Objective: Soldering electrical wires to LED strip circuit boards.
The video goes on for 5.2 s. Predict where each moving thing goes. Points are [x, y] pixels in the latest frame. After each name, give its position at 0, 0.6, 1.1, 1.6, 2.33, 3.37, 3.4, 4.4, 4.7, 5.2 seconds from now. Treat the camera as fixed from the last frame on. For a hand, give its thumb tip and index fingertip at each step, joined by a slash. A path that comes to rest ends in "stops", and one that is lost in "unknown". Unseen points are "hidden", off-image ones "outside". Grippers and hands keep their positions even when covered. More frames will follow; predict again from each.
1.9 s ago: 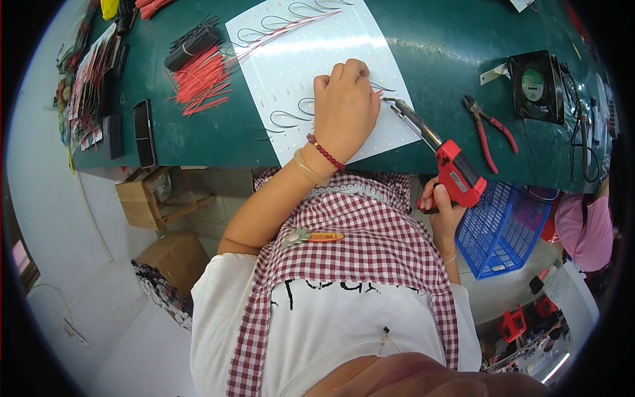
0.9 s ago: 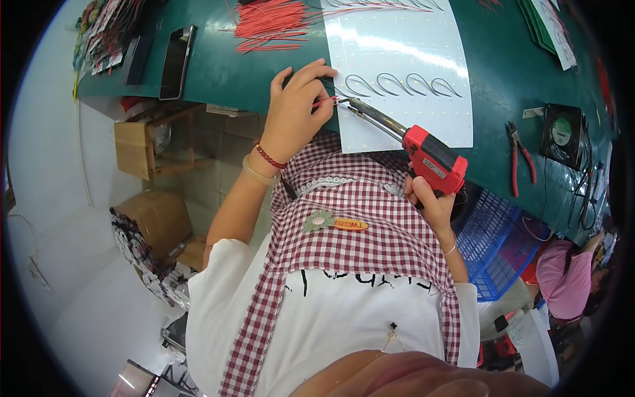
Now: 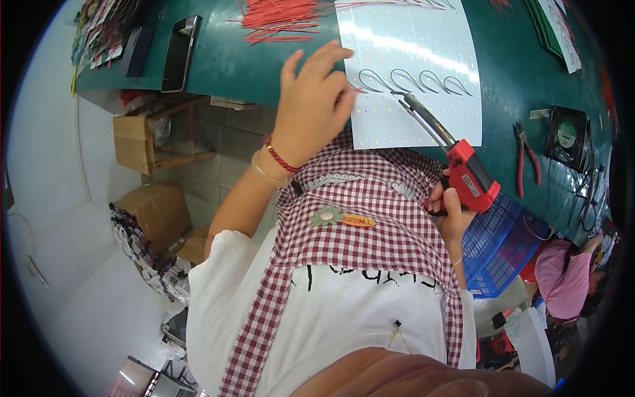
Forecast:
red soldering gun: [466, 173] [448, 173] [449, 174] [460, 179] [464, 176] [465, 182] [465, 182] [463, 189] [471, 190] [476, 196]
short red wire: [308, 103] [293, 108] stops
short red wire: [358, 90] [375, 97] [376, 97] [374, 96] hidden [316, 103] stops
short red wire: hidden hidden hidden hidden hidden [386, 97] [386, 97] [389, 98] [380, 98] [312, 93]
left hand: [349, 92]/[340, 97] [367, 96]/[357, 98] stops
right hand: [446, 188]/[446, 168] [427, 191]/[425, 181] [430, 190]/[430, 175] [434, 195]/[440, 171] [443, 191]/[442, 170] [455, 197]/[446, 176] [454, 196]/[444, 176] [442, 201]/[440, 181] [452, 202]/[449, 179] [459, 207]/[454, 184]

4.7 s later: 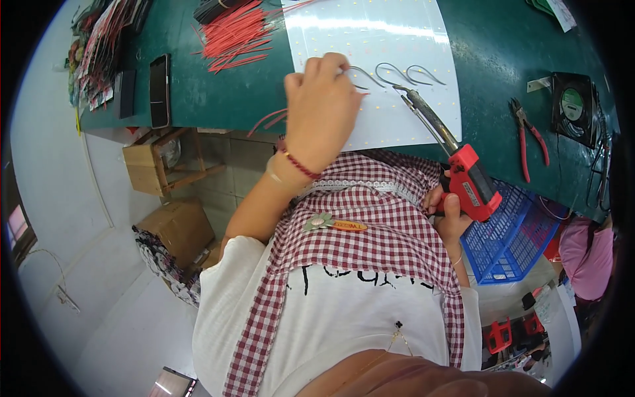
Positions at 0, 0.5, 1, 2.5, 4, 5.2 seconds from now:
red soldering gun: [469, 179] [475, 184] [501, 183] [471, 182] [474, 194] [495, 191]
short red wire: [364, 94] [295, 102] [295, 102] [295, 102] [295, 102] hidden
short red wire: hidden hidden hidden hidden [414, 95] [384, 95]
left hand: [354, 95]/[349, 94] [354, 115]/[354, 109] [385, 101]/[378, 97] [377, 84]/[369, 87] [407, 91]/[399, 85] [351, 101]/[343, 98]
right hand: [448, 194]/[446, 169] [456, 199]/[452, 174] [483, 196]/[475, 171] [452, 197]/[449, 174] [455, 204]/[451, 185] [480, 200]/[476, 180]

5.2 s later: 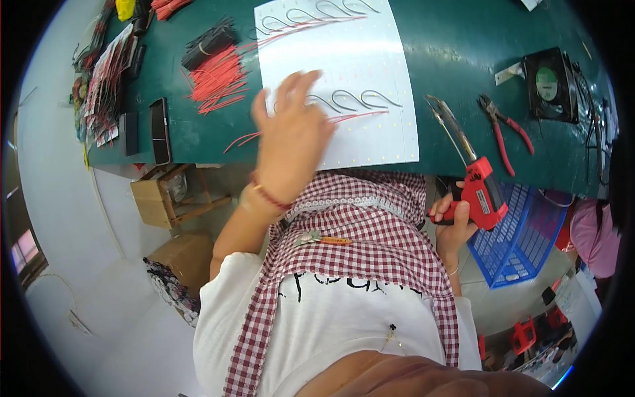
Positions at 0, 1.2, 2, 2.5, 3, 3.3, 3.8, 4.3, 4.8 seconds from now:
red soldering gun: [480, 189] [530, 172] [552, 183] [535, 193] [475, 187] [470, 188] [473, 192] [474, 196] [495, 192]
short red wire: [359, 115] [359, 115] [374, 113] [387, 110] [400, 114] [405, 114] [410, 113] [409, 112] [403, 121]
left hand: [326, 127]/[318, 126] [254, 19]/[250, 19] [389, 107]/[388, 99] [376, 98]/[374, 92] [395, 113]/[393, 112] [397, 114]/[396, 111] [395, 108]/[393, 109] [394, 108]/[391, 108] [395, 187]/[394, 129]
right hand: [465, 200]/[460, 182] [523, 184]/[507, 159] [544, 195]/[529, 164] [527, 202]/[514, 176] [461, 203]/[456, 185] [455, 203]/[449, 190] [457, 205]/[453, 190] [456, 208]/[451, 187] [477, 202]/[472, 181]

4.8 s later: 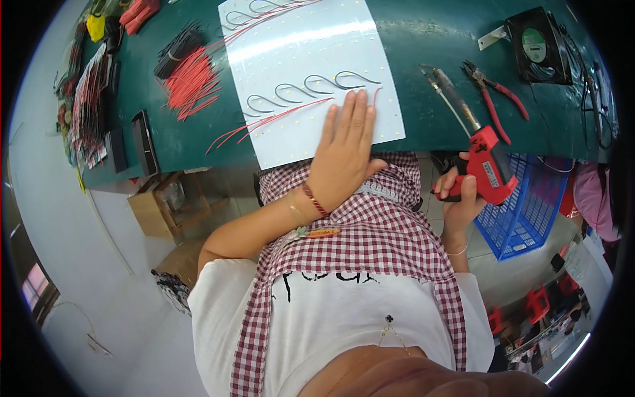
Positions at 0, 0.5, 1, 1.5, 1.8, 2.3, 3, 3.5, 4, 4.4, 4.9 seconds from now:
red soldering gun: [488, 162] [493, 157] [473, 157] [455, 157] [456, 159] [451, 160] [495, 163] [497, 161] [485, 152] [441, 153] [440, 158]
short red wire: hidden hidden hidden hidden hidden hidden [282, 121] [305, 110] [282, 109] [331, 101] [333, 101]
short red wire: [310, 103] [325, 99] [329, 90] [357, 89] [357, 89] [352, 93] [320, 123] stops
short red wire: [376, 95] [368, 111] stops
left hand: [380, 167]/[369, 106] [304, 105]/[304, 96] [353, 93]/[348, 87] [348, 93]/[346, 95] [348, 94]/[348, 94] [348, 94]/[347, 94] [399, 163]/[396, 103] [295, 124]/[293, 112] [299, 109]/[288, 108] [321, 105]/[317, 104] [321, 104]/[318, 102]
right hand: [470, 174]/[462, 152] [475, 172]/[466, 147] [457, 176]/[449, 151] [438, 177]/[432, 160] [437, 179]/[431, 163] [432, 179]/[430, 161] [473, 178]/[467, 151] [479, 178]/[469, 149] [469, 172]/[454, 144] [426, 175]/[420, 159] [423, 181]/[420, 161]

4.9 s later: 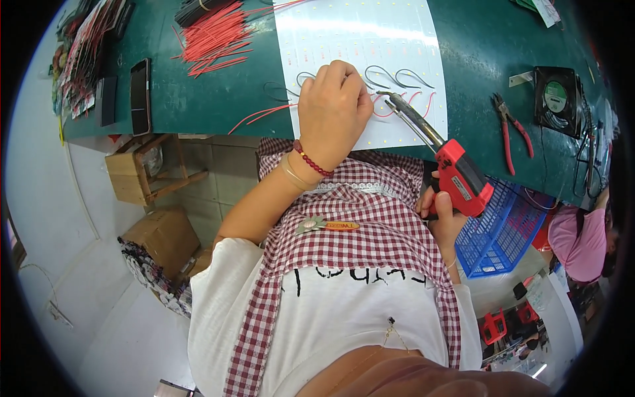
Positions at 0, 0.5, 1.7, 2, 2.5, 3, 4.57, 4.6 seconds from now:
red soldering gun: [457, 174] [491, 175] [461, 167] [448, 169] [447, 170] [449, 173] [491, 168] [488, 168]
short red wire: [256, 113] [256, 113] [256, 113] [256, 113] [256, 113] [256, 113] [299, 103] [303, 103]
short red wire: [276, 109] [276, 109] [351, 102] [349, 102] [350, 102] [351, 101] [352, 123] [352, 123]
short red wire: [374, 95] [384, 119] stops
left hand: [359, 95]/[359, 91] [395, 166]/[406, 110] [344, 106]/[339, 107] [340, 103]/[336, 104] [339, 100]/[335, 101] [341, 99]/[337, 100] [315, 104]/[308, 99] [325, 103]/[318, 98]
right hand: [441, 192]/[436, 172] [472, 189]/[464, 168] [448, 185]/[437, 166] [431, 189]/[427, 173] [428, 192]/[425, 172] [427, 193]/[423, 175] [477, 185]/[464, 160] [472, 185]/[459, 161]

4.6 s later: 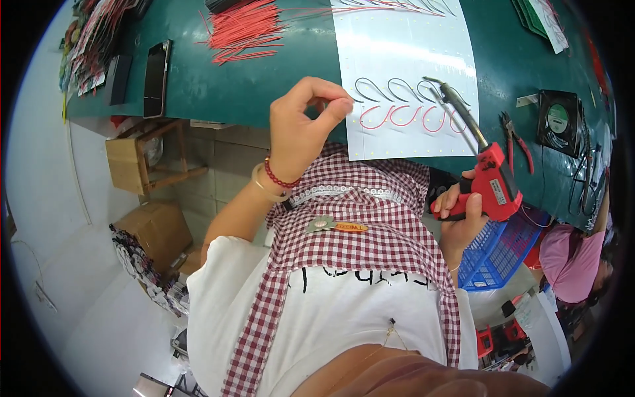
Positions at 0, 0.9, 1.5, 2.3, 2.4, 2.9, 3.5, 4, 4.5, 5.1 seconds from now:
red soldering gun: [493, 179] [450, 182] [446, 179] [524, 162] [523, 152] [505, 149] [503, 149] [492, 148] [505, 147] [532, 148]
white LED circuit board panel: [407, 67] [407, 67] [407, 67] [415, 64] [416, 66] [403, 58] [403, 58] [403, 58] [404, 55] [537, 65]
short red wire: [325, 101] [361, 107] [360, 109] hidden hidden hidden hidden hidden hidden hidden
left hand: [348, 104]/[341, 98] [348, 107]/[346, 107] [349, 109]/[346, 108] [358, 128]/[356, 122] [362, 141]/[363, 131] [346, 136]/[349, 93] [347, 143]/[356, 106] [372, 158]/[384, 113] [358, 153]/[380, 117] [467, 111]/[505, 98]
right hand: [478, 193]/[466, 171] [430, 202]/[429, 182] [428, 198]/[426, 185] [519, 176]/[507, 152] [517, 164]/[506, 142] [495, 157]/[487, 139] [492, 154]/[486, 138] [480, 151]/[474, 136] [495, 152]/[488, 135] [525, 155]/[517, 137]

